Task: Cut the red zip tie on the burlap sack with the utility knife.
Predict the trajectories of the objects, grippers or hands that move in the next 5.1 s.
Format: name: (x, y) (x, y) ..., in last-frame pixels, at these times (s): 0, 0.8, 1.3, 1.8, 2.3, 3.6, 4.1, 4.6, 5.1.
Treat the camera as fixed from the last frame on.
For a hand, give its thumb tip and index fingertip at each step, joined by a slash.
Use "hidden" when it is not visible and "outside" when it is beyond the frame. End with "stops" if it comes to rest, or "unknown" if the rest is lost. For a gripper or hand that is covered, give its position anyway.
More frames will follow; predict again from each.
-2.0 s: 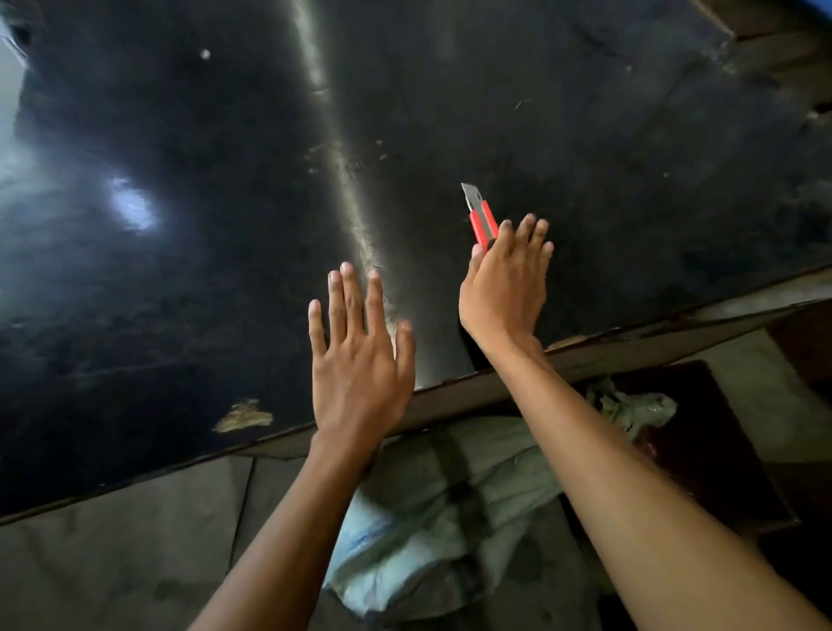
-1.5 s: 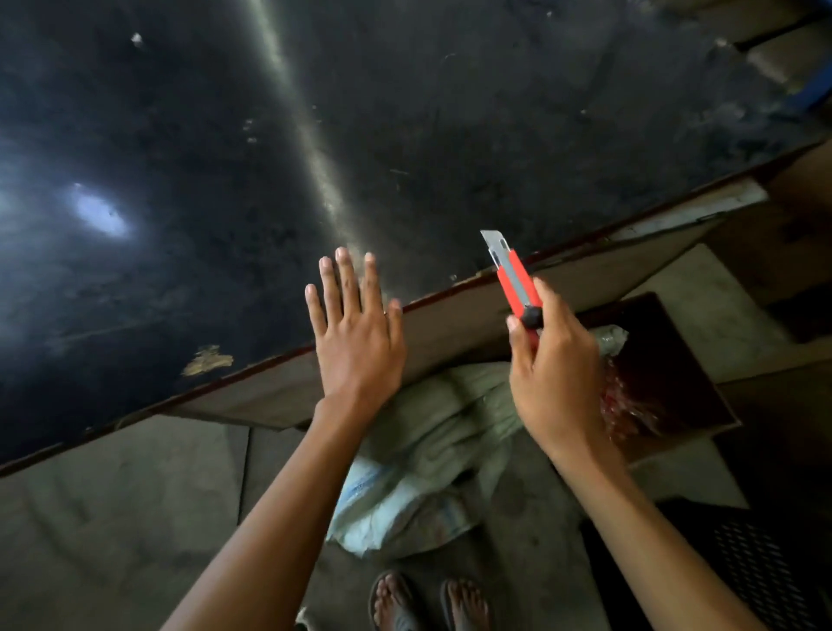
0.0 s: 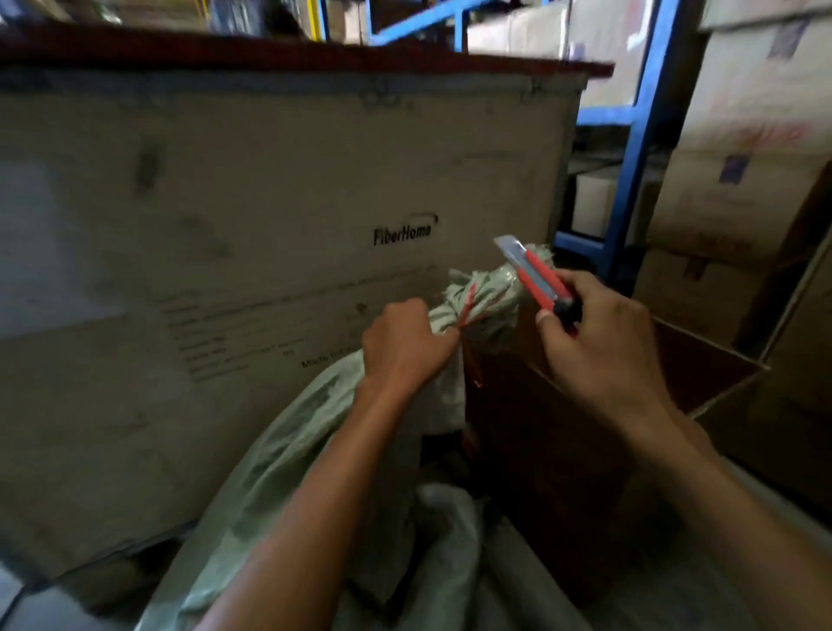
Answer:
red utility knife: (547, 282) (363, 319) (373, 308) (346, 307) (272, 348) (272, 367) (280, 365) (282, 355) (285, 367)
pale green woven sack: (370, 488) (301, 472) (279, 479) (274, 486) (275, 469) (268, 468) (280, 468) (266, 462) (263, 471)
red zip tie: (465, 312) (235, 309) (207, 317) (110, 323) (122, 329) (61, 321) (62, 317) stops
left hand: (459, 319)/(426, 324) (259, 337)/(296, 337) (248, 348)/(218, 327) (177, 305)/(184, 319) (142, 286)/(217, 311) (101, 293)/(121, 259) (107, 280)/(138, 264) (133, 285)/(157, 312) (133, 283)/(167, 334)
right hand: (536, 309)/(549, 262) (342, 358)/(349, 310) (345, 339)/(362, 284) (328, 343)/(340, 295) (279, 378)/(268, 326) (267, 400)/(253, 347) (282, 401)/(266, 343) (293, 398)/(269, 324) (279, 399)/(267, 337)

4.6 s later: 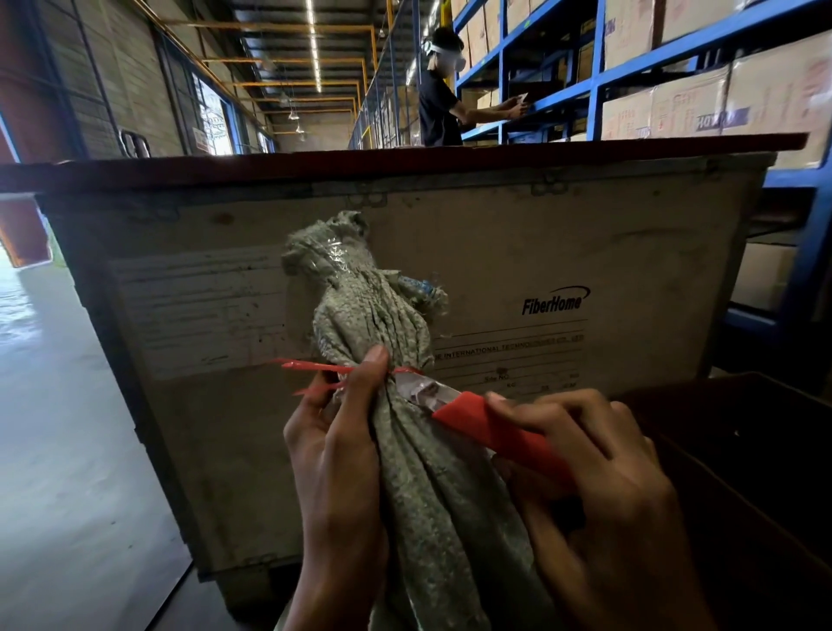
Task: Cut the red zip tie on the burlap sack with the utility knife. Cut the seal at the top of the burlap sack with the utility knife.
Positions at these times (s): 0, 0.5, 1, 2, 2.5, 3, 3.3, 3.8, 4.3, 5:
red utility knife: (491, 427) (496, 439) (513, 442) (517, 442) (501, 426) (553, 374) (647, 357) (674, 347) (701, 381) (603, 382)
pale green woven sack: (442, 520) (440, 529) (455, 534) (462, 511) (486, 522) (507, 516) (565, 563) (597, 562) (572, 560) (506, 548)
red zip tie: (341, 371) (336, 372) (355, 380) (359, 395) (376, 413) (414, 440) (496, 443) (563, 476) (531, 559) (411, 577)
left hand: (382, 351)/(394, 374) (384, 350)/(399, 394) (397, 356)/(415, 395) (397, 361)/(416, 372) (412, 374)/(432, 379) (445, 387)/(451, 403) (533, 415)/(547, 410) (614, 522)/(595, 446) (514, 412)/(499, 466) (431, 386)/(472, 397)
right hand: (502, 470)/(487, 398) (493, 470)/(487, 410) (511, 475)/(507, 420) (514, 463)/(507, 409) (521, 461)/(515, 408) (558, 411)/(578, 365) (649, 373)/(644, 346) (641, 367)/(626, 375) (582, 409)/(606, 386) (564, 407)/(553, 406)

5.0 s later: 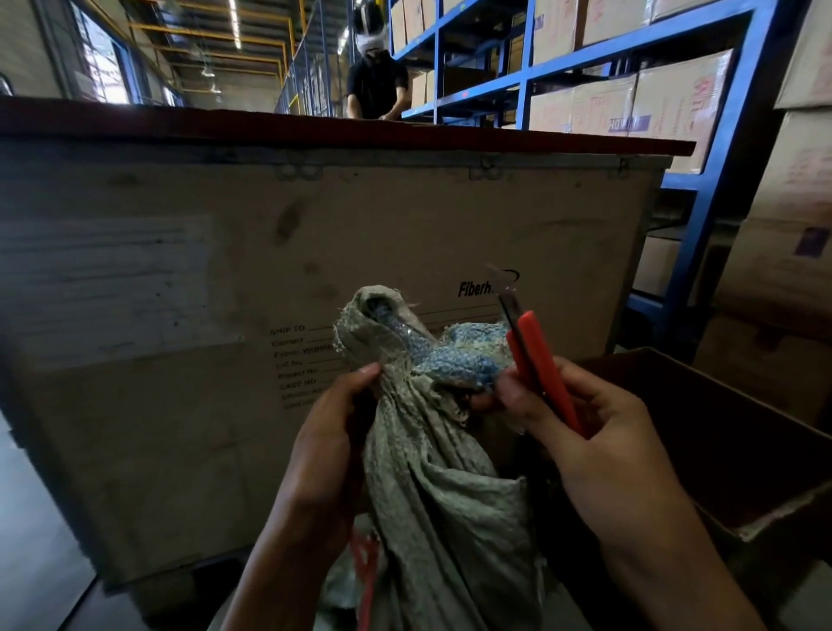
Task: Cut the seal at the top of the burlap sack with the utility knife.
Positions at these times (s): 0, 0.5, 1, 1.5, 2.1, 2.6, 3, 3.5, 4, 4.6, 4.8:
red utility knife: (538, 359) (501, 378) (491, 378) (483, 386) (498, 450) (577, 363) (617, 359) (575, 376) (537, 372) (437, 413) (414, 431)
pale green woven sack: (449, 520) (438, 502) (441, 501) (434, 508) (425, 529) (502, 550) (491, 555) (518, 569) (440, 518) (395, 525) (390, 534)
left hand: (373, 369)/(413, 378) (376, 347)/(401, 359) (379, 358)/(396, 358) (373, 345)/(389, 336) (352, 349)/(369, 340) (469, 392)/(492, 382) (483, 418)/(493, 401) (491, 442)/(474, 376) (326, 346)/(339, 357) (314, 344)/(306, 358) (314, 344)/(300, 368)
right hand: (504, 384)/(493, 383) (490, 387)/(471, 344) (478, 394)/(457, 349) (459, 400)/(443, 357) (483, 415)/(483, 383) (511, 407)/(528, 376) (572, 400)/(568, 384) (525, 417)/(540, 396) (513, 385)/(499, 322) (417, 456)/(390, 337) (412, 455)/(375, 362)

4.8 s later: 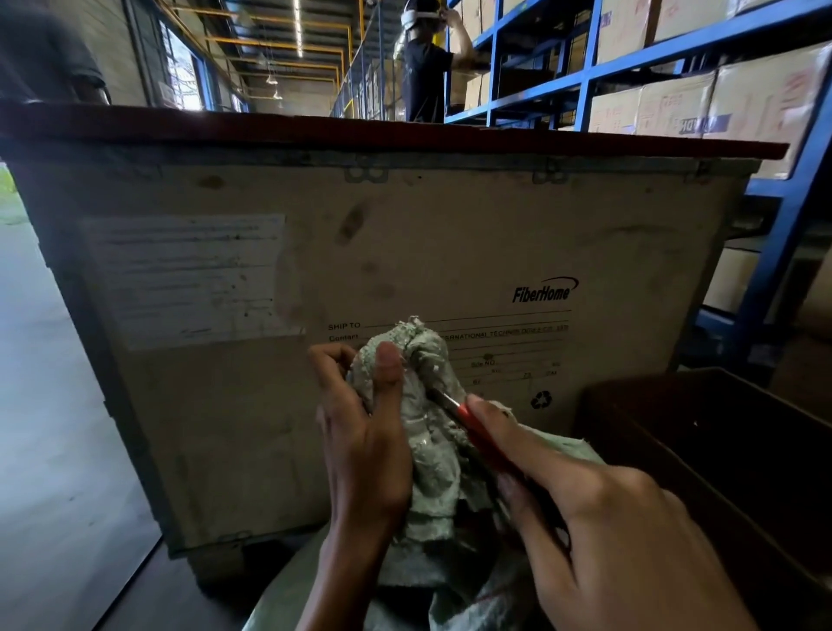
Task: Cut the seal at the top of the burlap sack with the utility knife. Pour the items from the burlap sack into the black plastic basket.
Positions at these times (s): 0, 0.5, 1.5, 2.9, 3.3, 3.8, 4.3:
red utility knife: (481, 433) (659, 413) (613, 436) hidden outside stops
pale green woven sack: (449, 533) (501, 542) (524, 590) outside outside outside outside
left hand: (382, 341)/(365, 363) (420, 351)/(431, 378) (442, 392)/(397, 407) (491, 530)/(469, 463) (467, 445)/(432, 429) (458, 440)/(424, 424) (463, 436)/(444, 411)
right hand: (483, 457)/(455, 362) (577, 427)/(565, 381) (553, 466)/(562, 424) outside (585, 585)/(580, 588) (531, 482)/(523, 499) (520, 481)/(508, 480)

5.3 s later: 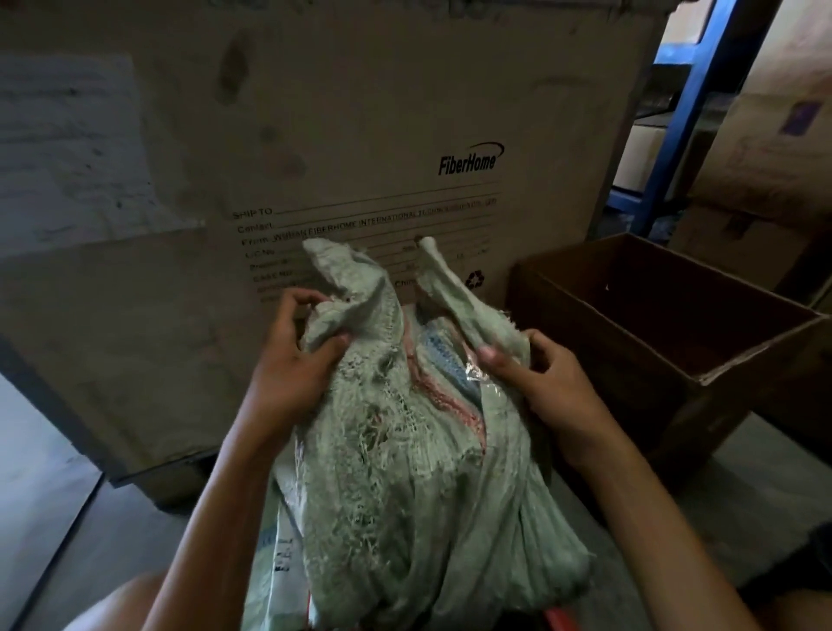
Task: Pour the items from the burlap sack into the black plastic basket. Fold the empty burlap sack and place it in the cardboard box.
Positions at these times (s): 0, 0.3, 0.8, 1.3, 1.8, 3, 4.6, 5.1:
pale green woven sack: (416, 488) (430, 467) (421, 512) (419, 511) (430, 534) hidden outside outside
left hand: (344, 335)/(331, 309) (298, 335)/(273, 320) (392, 449)/(359, 465) (444, 395)/(426, 391) (451, 431)/(440, 415) unknown
right hand: (479, 350)/(484, 344) (563, 353)/(568, 349) (473, 419)/(490, 336) (493, 400)/(538, 350) (485, 421)/(490, 397) unknown

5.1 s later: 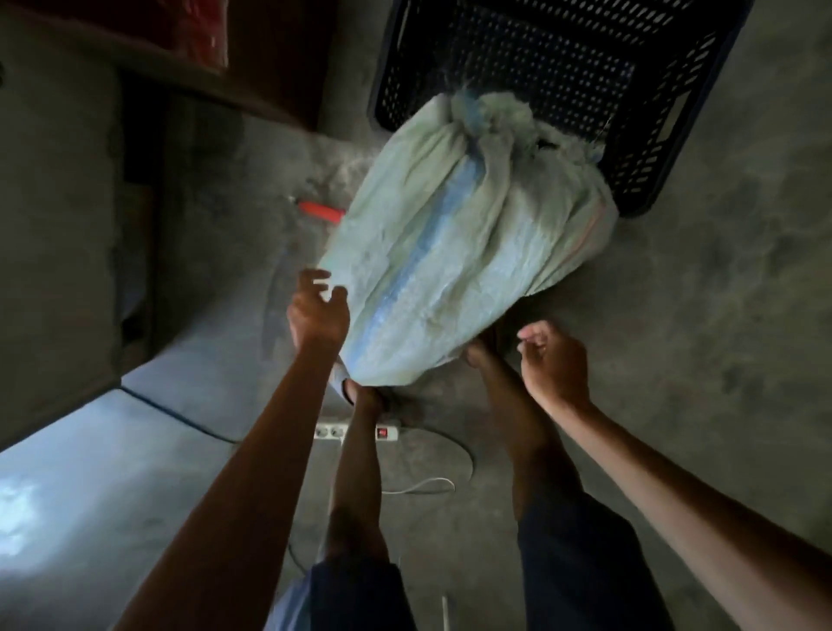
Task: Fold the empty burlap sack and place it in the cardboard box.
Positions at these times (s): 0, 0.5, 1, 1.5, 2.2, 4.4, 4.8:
pale green woven sack: (449, 241) (446, 267) (429, 220) (420, 174) (436, 236) (378, 229) (427, 245)
left hand: (337, 288)/(330, 276) (375, 369)/(332, 355) (350, 337)/(341, 350) (331, 210)/(324, 217) (377, 361)/(352, 331) (315, 317)/(330, 327) (283, 236)/(337, 300)
right hand: (529, 342)/(518, 335) (434, 353)/(437, 344) (433, 357)/(442, 380) (405, 210)/(400, 216) (482, 339)/(476, 355) unknown

